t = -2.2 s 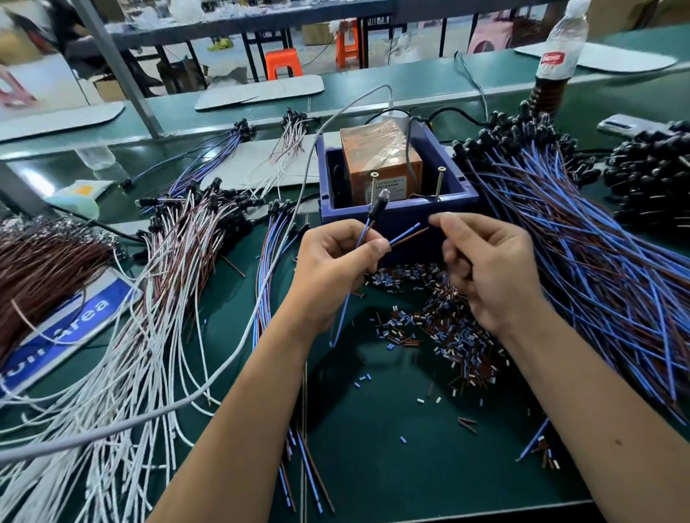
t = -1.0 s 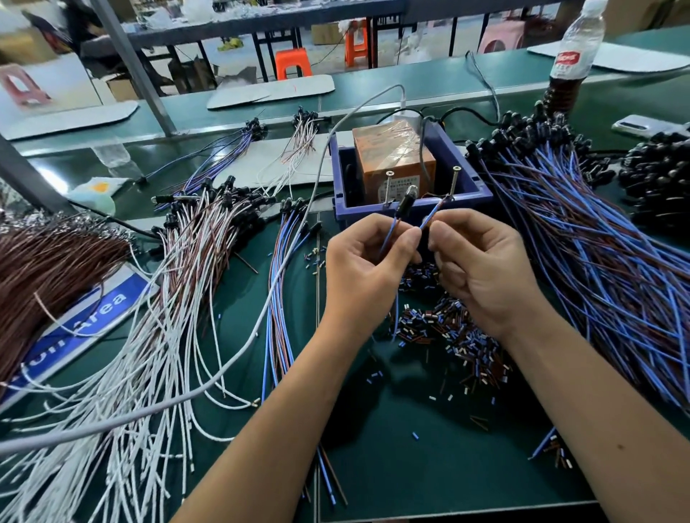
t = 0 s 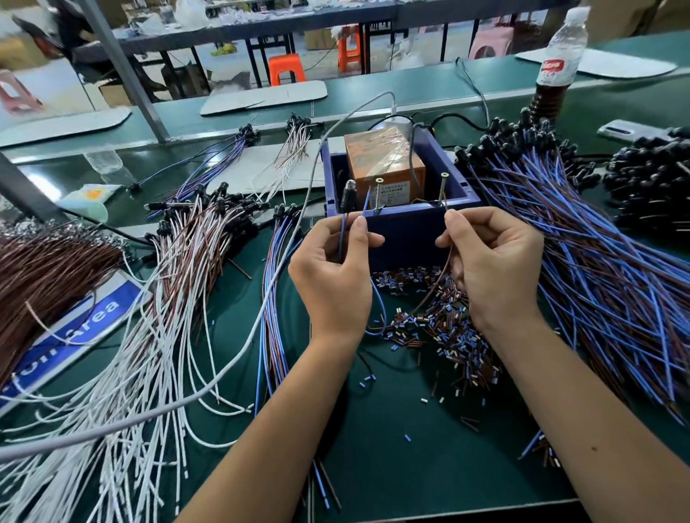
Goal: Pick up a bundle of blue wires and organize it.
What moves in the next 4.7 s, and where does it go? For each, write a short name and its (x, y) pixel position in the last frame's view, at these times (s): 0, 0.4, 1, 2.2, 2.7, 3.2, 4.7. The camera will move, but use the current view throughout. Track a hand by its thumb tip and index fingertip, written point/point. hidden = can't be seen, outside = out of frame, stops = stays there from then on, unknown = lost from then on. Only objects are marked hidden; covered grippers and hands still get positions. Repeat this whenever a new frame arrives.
blue and brown wire with black lamp: (344, 229) (347, 227) (321, 221) (667, 142) (579, 204) hidden hidden
left hand: (355, 221)/(361, 222) (358, 220)/(371, 232) (330, 215)/(340, 229) (625, 86)/(630, 93) (541, 182)/(566, 175) (357, 265)/(373, 274) (295, 230)/(288, 237)
right hand: (451, 212)/(450, 226) (448, 214)/(447, 227) (457, 215)/(455, 229) outside (543, 247)/(604, 204) (359, 308)/(386, 264) (274, 288)/(295, 280)

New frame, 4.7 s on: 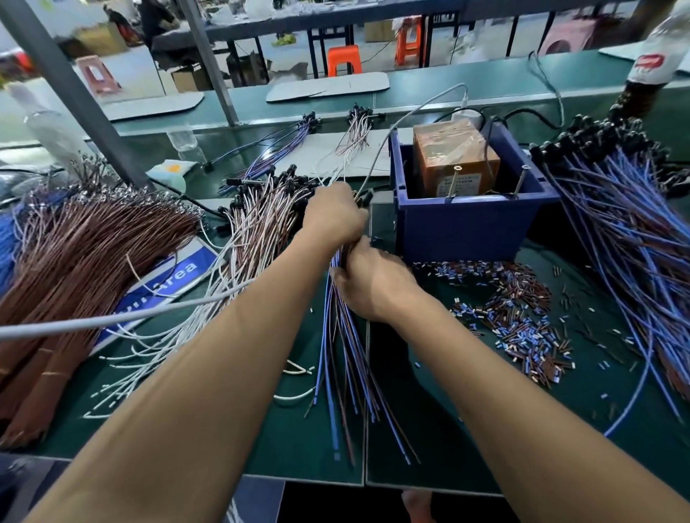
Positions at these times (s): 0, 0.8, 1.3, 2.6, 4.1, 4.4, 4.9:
blue and brown wire with black lamp: (339, 261) (334, 192) (493, 200) (452, 238) (453, 233) (437, 222) (410, 213)
left hand: (359, 214)/(351, 219) (233, 59)/(234, 57) (462, 173)/(475, 191) (479, 253)/(485, 265) (468, 237)/(473, 245) (449, 216)/(454, 225) (422, 218)/(436, 212)
right hand: (336, 266)/(355, 260) (377, 234)/(375, 221) (488, 216)/(462, 243) (515, 216)/(509, 226) (487, 228)/(478, 228) (514, 209)/(507, 220) (535, 204)/(517, 216)

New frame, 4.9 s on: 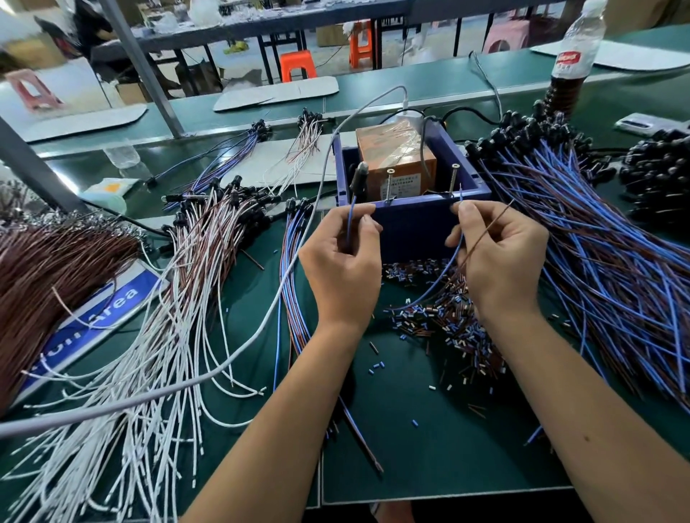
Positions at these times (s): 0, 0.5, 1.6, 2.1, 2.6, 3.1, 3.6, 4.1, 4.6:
blue and brown wire with black lamp: (350, 219) (440, 248) (346, 218) (357, 218) (348, 216) (557, 278) (674, 168) outside (585, 203)
left hand: (363, 224)/(375, 217) (454, 244)/(442, 241) (358, 214)/(359, 214) (363, 221)/(371, 210) (355, 222)/(363, 213) (488, 156)/(506, 179) outside outside (549, 165)/(553, 154)
right hand: (467, 201)/(452, 214) (450, 215)/(441, 228) (468, 210)/(464, 202) (468, 214)/(461, 201) (472, 214)/(464, 202) (648, 200)/(634, 176) (671, 193)/(642, 198) outside (563, 256)/(639, 213)

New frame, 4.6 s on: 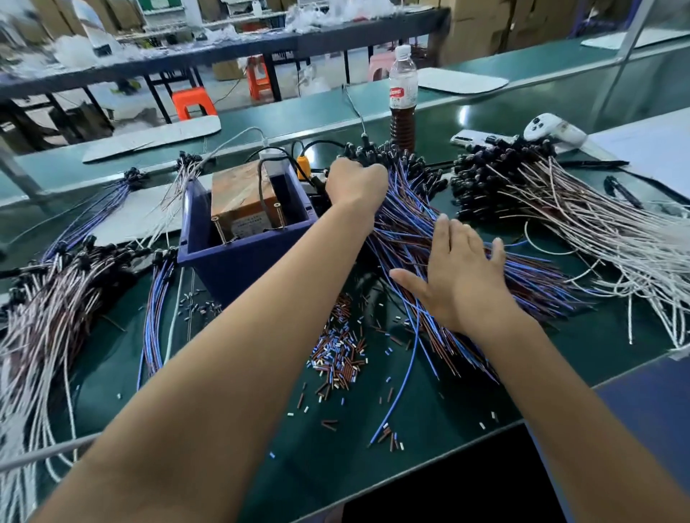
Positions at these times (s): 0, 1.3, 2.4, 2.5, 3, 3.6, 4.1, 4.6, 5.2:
blue and brown wire with black lamp: hidden (170, 340) (107, 291) (120, 292) (233, 272) (219, 279) (229, 278) (236, 287) (233, 290)
left hand: (373, 187)/(370, 180) (167, 287)/(151, 281) (30, 209)/(47, 215) (41, 188)/(75, 201) (265, 266)/(262, 255) (256, 280)/(259, 277) (264, 275)/(269, 283) (269, 291)/(279, 296) (267, 290)/(271, 302)
right hand: (394, 264)/(447, 217) (181, 341)/(183, 344) (148, 314)/(128, 306) (175, 287)/(154, 303) (253, 277)/(249, 298) (285, 242)/(283, 252) (274, 259)/(270, 268) (283, 241)/(275, 266) (275, 248)/(271, 275)

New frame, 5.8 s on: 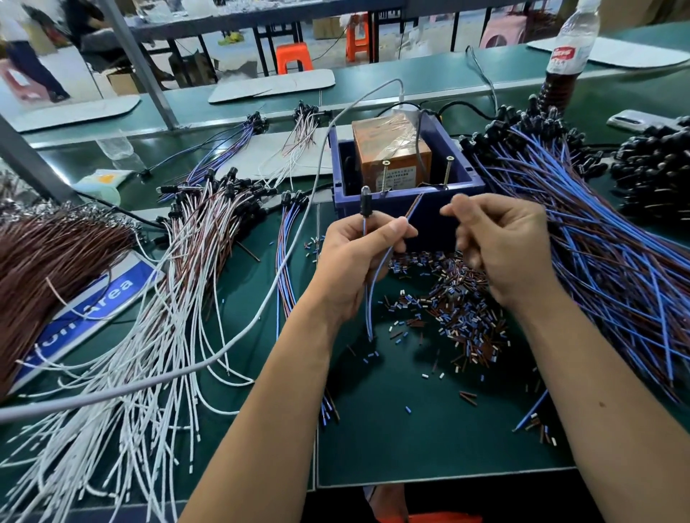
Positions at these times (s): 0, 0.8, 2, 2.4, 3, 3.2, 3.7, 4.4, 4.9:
blue and brown wire with black lamp: (375, 253) (356, 228) (331, 234) (527, 273) (668, 102) (618, 153) hidden hidden hidden
left hand: (404, 224)/(413, 236) (384, 207)/(390, 219) (350, 207)/(358, 201) (489, 166)/(499, 174) (617, 29)/(632, 47) (588, 64)/(586, 86) (589, 207)/(579, 229) (266, 232)/(260, 240) (276, 224)/(274, 214)
right hand: (461, 192)/(447, 209) (458, 194)/(453, 208) (464, 193)/(452, 207) (603, 173)/(583, 182) outside (671, 167)/(651, 161) (575, 207)/(612, 175) (269, 286)/(296, 281) (280, 280)/(300, 284)

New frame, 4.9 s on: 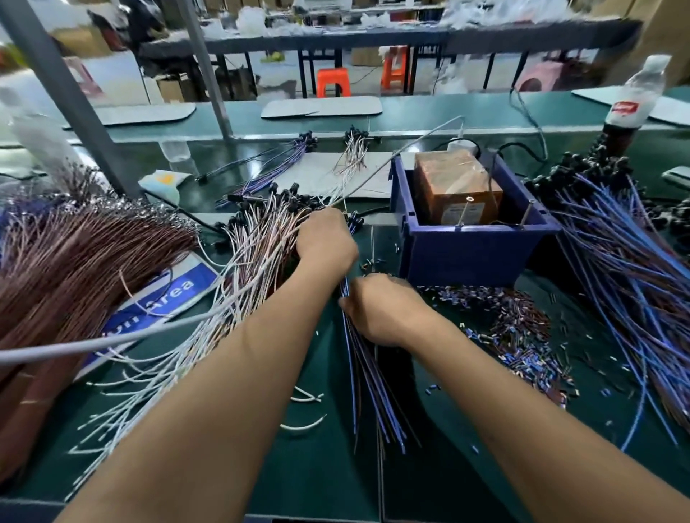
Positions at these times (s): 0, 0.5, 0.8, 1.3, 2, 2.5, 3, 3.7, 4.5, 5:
blue and brown wire with black lamp: (347, 286) (344, 274) (345, 277) (353, 275) (422, 220) (458, 258) (486, 262) (491, 285) (480, 279) (480, 278)
left hand: (335, 242)/(332, 232) (340, 240)/(338, 239) (342, 245)/(332, 242) (346, 235)/(346, 236) (369, 95)/(392, 98) (425, 151)/(441, 166) (465, 212)/(447, 242) (481, 246)/(483, 256) (477, 283)/(474, 287) (479, 280)/(473, 290)
right hand: (338, 298)/(357, 304) (336, 291)/(365, 308) (332, 292)/(361, 299) (332, 290)/(361, 300) (454, 264)/(432, 273) (532, 261)/(505, 272) (573, 249)/(532, 243) (517, 253)/(480, 278) (523, 255)/(514, 259) (515, 262)/(514, 269)

